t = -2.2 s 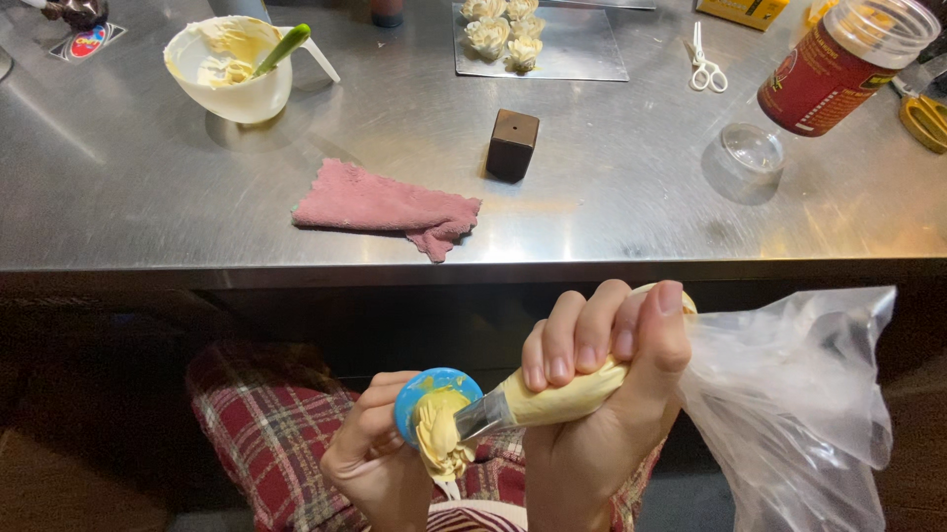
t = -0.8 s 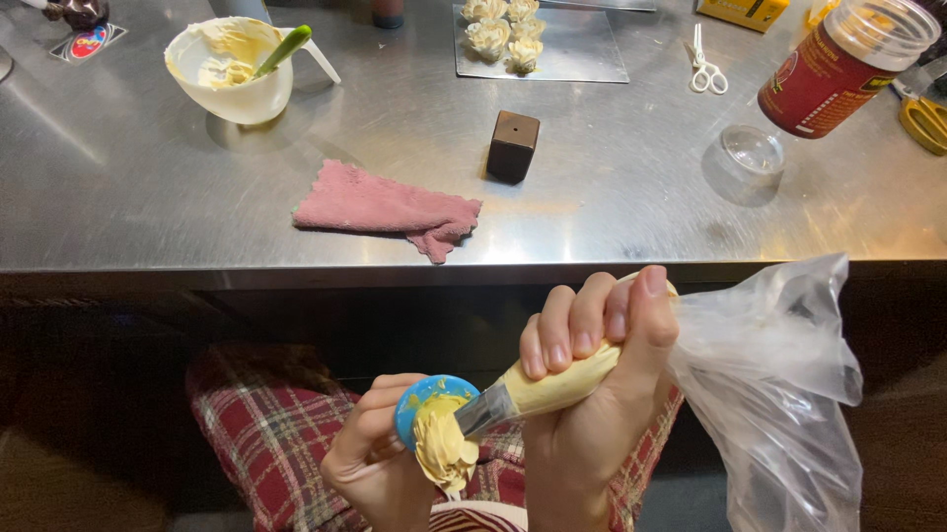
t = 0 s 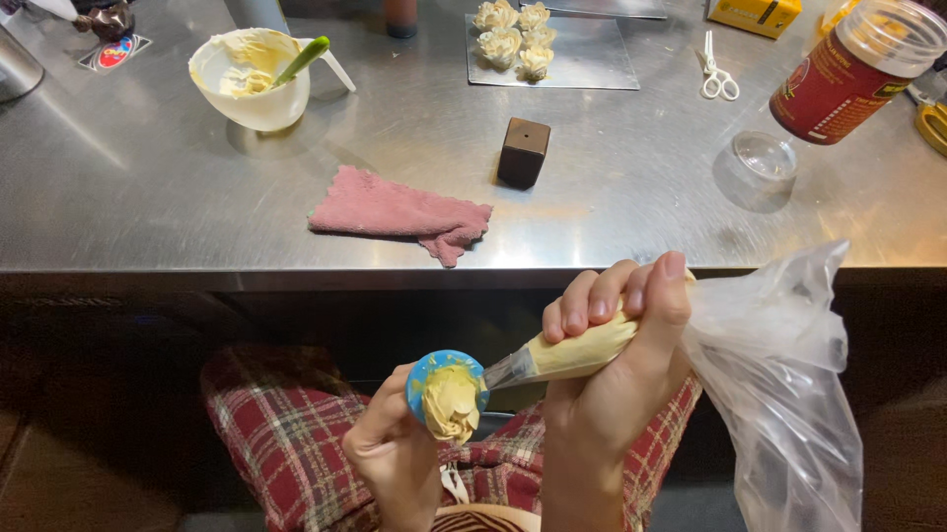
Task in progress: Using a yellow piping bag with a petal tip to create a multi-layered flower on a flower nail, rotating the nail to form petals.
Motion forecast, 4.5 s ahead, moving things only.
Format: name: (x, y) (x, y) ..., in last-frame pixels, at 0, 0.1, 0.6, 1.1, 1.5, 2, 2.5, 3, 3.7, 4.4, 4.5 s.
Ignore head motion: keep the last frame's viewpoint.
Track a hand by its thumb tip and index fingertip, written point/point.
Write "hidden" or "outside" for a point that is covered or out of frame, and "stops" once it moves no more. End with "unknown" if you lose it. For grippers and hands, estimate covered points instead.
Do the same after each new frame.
piping bag of yellow buttercream: (610, 343) (607, 348) (601, 366) (608, 383) (607, 379) (602, 366) (596, 357) (605, 359) (600, 371) (600, 368) (597, 363)
blue flower nail with buttercream flower: (447, 392) (449, 398) (454, 404) stops
left hand: (440, 395)/(442, 391) (449, 396)/(450, 394) (428, 406)/(440, 398) (447, 404)/(448, 415) (447, 406)/(447, 417) (458, 412)/(449, 422) (463, 410)/(454, 415) (454, 409)/(451, 408) (451, 400)/(447, 410) stops
right hand: (675, 262)/(630, 313) (675, 264)/(628, 319) (666, 276)/(620, 334) (685, 287)/(633, 349) (679, 282)/(630, 343) (668, 276)/(623, 334) (659, 268)/(616, 322) (679, 274)/(628, 331) (669, 277)/(621, 335) (666, 277)/(621, 335) (660, 275)/(616, 331)

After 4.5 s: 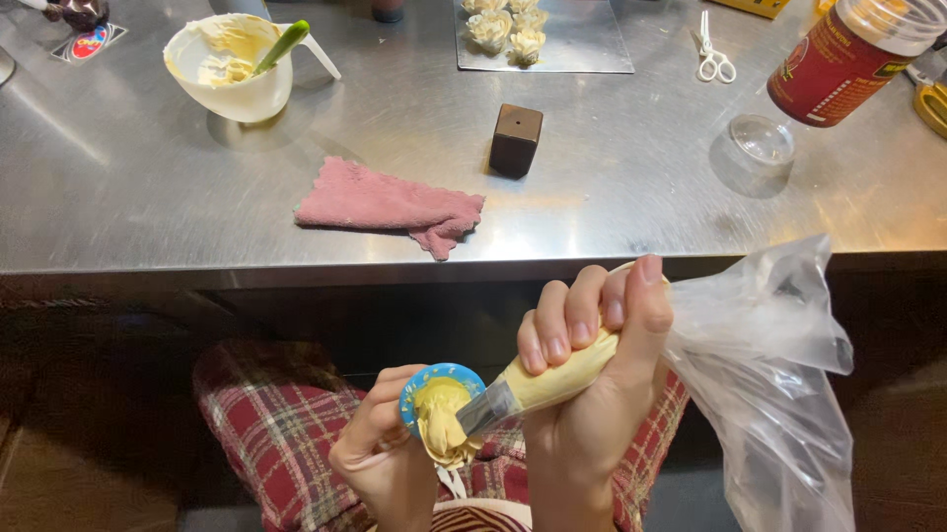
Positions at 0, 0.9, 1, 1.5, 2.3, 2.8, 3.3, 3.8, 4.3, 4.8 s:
piping bag of yellow buttercream: (592, 361) (580, 341) (586, 347) (583, 351) (597, 378) (585, 358) (572, 347) (577, 325) (604, 323) (588, 342)
blue flower nail with buttercream flower: (442, 406) (438, 413) (436, 411) (444, 408) (445, 404) (442, 407) (439, 410) (424, 381) (438, 384) (446, 400)
left hand: (440, 394)/(441, 403) (443, 405)/(438, 414) (444, 405)/(437, 410) (450, 400)/(441, 401) (437, 393)/(441, 405) (449, 397)/(439, 409) (448, 399)/(439, 408) (436, 388)/(422, 371) (429, 391)/(421, 370) (420, 404)/(431, 400)
right hand: (656, 267)/(611, 326) (641, 257)/(597, 310) (650, 260)/(604, 315) (641, 261)/(595, 318) (667, 272)/(618, 336) (642, 261)/(601, 318) (621, 251)/(588, 309) (636, 247)/(595, 295) (666, 245)/(625, 293) (650, 251)/(606, 309)

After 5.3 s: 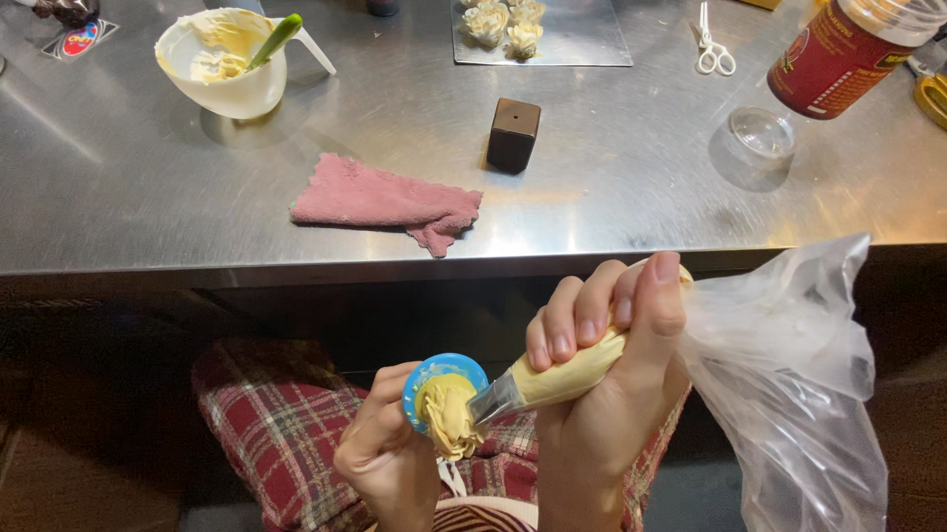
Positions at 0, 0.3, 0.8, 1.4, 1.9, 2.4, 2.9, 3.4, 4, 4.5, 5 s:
piping bag of yellow buttercream: (599, 362) (604, 369) (602, 364) (593, 351) (592, 340) (598, 359) (608, 373) (603, 368) (587, 351) (583, 336) (594, 338)
left hand: (414, 405)/(429, 392) (422, 398)/(434, 399) (441, 396)/(439, 402) (435, 404)/(433, 418) (418, 415)/(429, 413) (430, 406)/(433, 414) (440, 401)/(440, 413) (444, 405)/(440, 413) (440, 414)/(435, 413) (438, 406)/(432, 416) (432, 394)/(430, 402)
right hand: (669, 261)/(621, 322) (682, 268)/(628, 330) (676, 262)/(626, 324) (658, 255)/(614, 312) (657, 254)/(609, 307) (668, 264)/(617, 325) (684, 273)/(631, 334) (676, 267)/(626, 328) (642, 252)/(604, 310) (642, 249)/(602, 299) (658, 249)/(612, 305)

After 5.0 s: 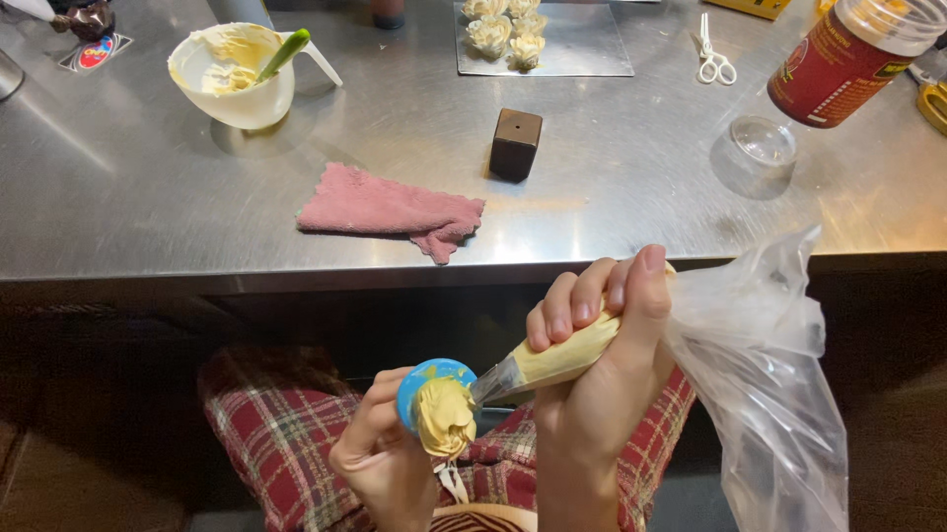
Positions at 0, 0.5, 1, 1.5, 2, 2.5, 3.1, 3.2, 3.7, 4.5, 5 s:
piping bag of yellow buttercream: (595, 341) (593, 359) (601, 375) (601, 373) (593, 367) (581, 351) (631, 341) (643, 334) (633, 303) (715, 299) (622, 352)
blue flower nail with buttercream flower: (440, 403) (444, 409) (447, 411) (447, 413) (444, 415) (441, 416) (437, 363) (438, 353) (444, 344) (492, 302) (459, 402)
left hand: (435, 397)/(434, 405) (445, 407)/(438, 415) (444, 405)/(440, 416) (446, 405)/(442, 414) (446, 412)/(437, 422) (445, 416)/(431, 425) (448, 380)/(427, 357) (449, 372)/(429, 348) (455, 362)/(447, 342) (496, 312)/(488, 305) (462, 398)/(452, 404)
right hand: (657, 254)/(612, 309) (660, 264)/(611, 324) (676, 278)/(624, 337) (673, 276)/(624, 335) (658, 271)/(614, 328) (632, 260)/(594, 314) (715, 267)/(666, 311) (724, 264)/(673, 308) (705, 243)/(661, 277) (791, 255)/(748, 277) (690, 264)/(641, 318)

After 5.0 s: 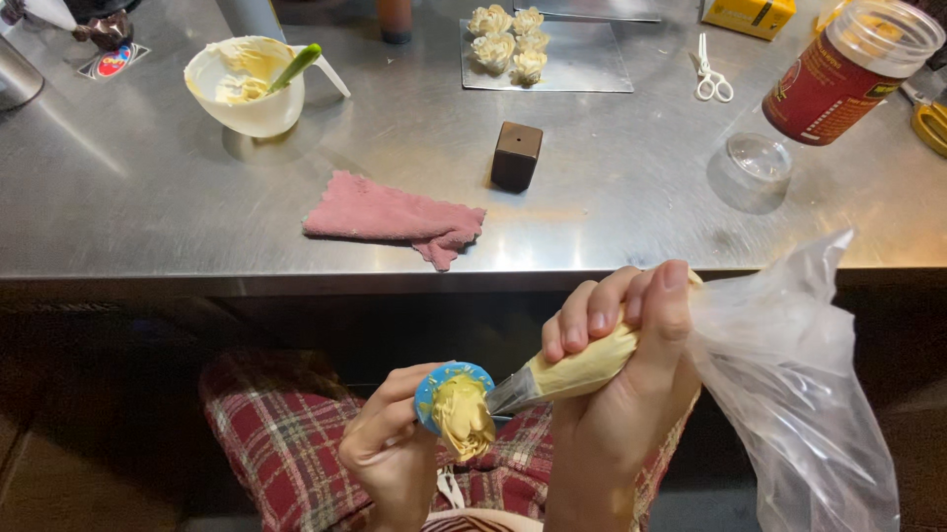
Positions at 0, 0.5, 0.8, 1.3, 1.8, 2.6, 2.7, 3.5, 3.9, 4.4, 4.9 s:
piping bag of yellow buttercream: (611, 355) (578, 354) (580, 356) (595, 370) (594, 359) (578, 348) (576, 345) (719, 325) (738, 309) (721, 303) (613, 248)
blue flower nail with buttercream flower: (456, 403) (454, 412) (456, 412) (460, 411) (458, 411) (454, 413) (453, 413) (486, 138) (515, 99) (521, 117) (521, 121)
pink cloth: (385, 213) (385, 213) (385, 213) (385, 213) (385, 213) (385, 213) (385, 213) (385, 213) (385, 213) (385, 213) (362, 219)
left hand: (458, 400)/(449, 405) (454, 409)/(452, 418) (460, 415)/(451, 418) (463, 407)/(454, 417) (462, 412)/(450, 419) (459, 414)/(449, 418) (457, 415)/(445, 423) (486, 162)/(479, 142) (507, 126)/(504, 106) (505, 139)/(489, 116) (425, 225)/(421, 236)
right hand: (676, 271)/(630, 322) (629, 262)/(591, 320) (633, 264)/(596, 325) (657, 276)/(615, 335) (654, 268)/(609, 322) (627, 257)/(595, 312) (624, 256)/(594, 310) (799, 285)/(747, 308) (810, 279)/(761, 299) (786, 272)/(740, 294) (658, 212)/(624, 235)

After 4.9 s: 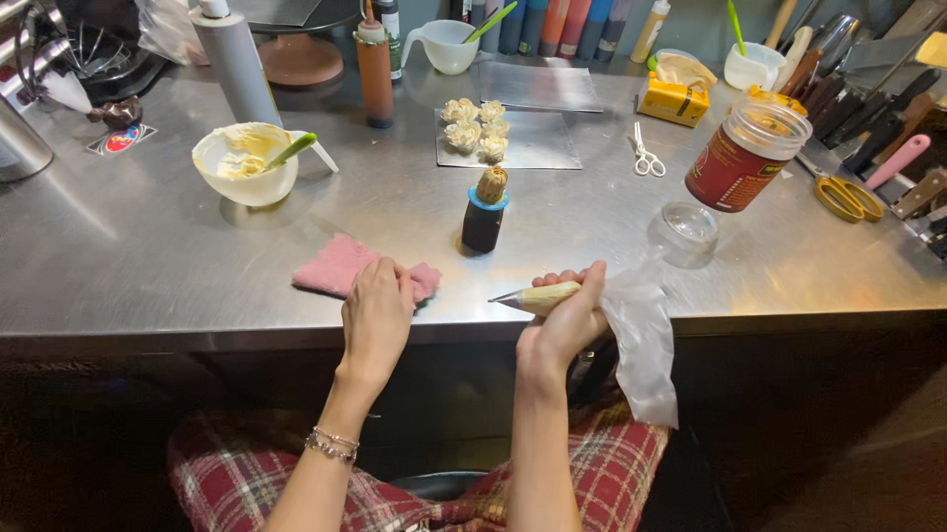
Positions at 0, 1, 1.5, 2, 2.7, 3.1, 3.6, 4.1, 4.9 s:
piping bag of yellow buttercream: (570, 294) (581, 277) (522, 265) (452, 255) (555, 266) (570, 273) (572, 286) (614, 297) (625, 302)
blue flower nail with buttercream flower: (488, 192) (488, 192) (488, 192) (488, 192) (488, 192) (488, 192) (488, 192) (487, 192) (484, 167)
pink cloth: (355, 269) (338, 231) (353, 266) stops
left hand: (407, 277)/(403, 288) (341, 233)/(346, 229) (459, 272)/(457, 222) (482, 85)/(485, 101) (627, 380)/(652, 320) (537, 306)/(559, 239) (527, 270)/(541, 260) (490, 209)/(476, 190) (483, 186)/(486, 169)
right hand: (605, 263)/(578, 282) (620, 241)/(587, 260) (486, 274)/(547, 222) (407, 285)/(425, 368) (607, 241)/(557, 249) (621, 253)/(561, 248) (611, 258)/(577, 268) (663, 270)/(630, 285) (681, 272)/(645, 291)

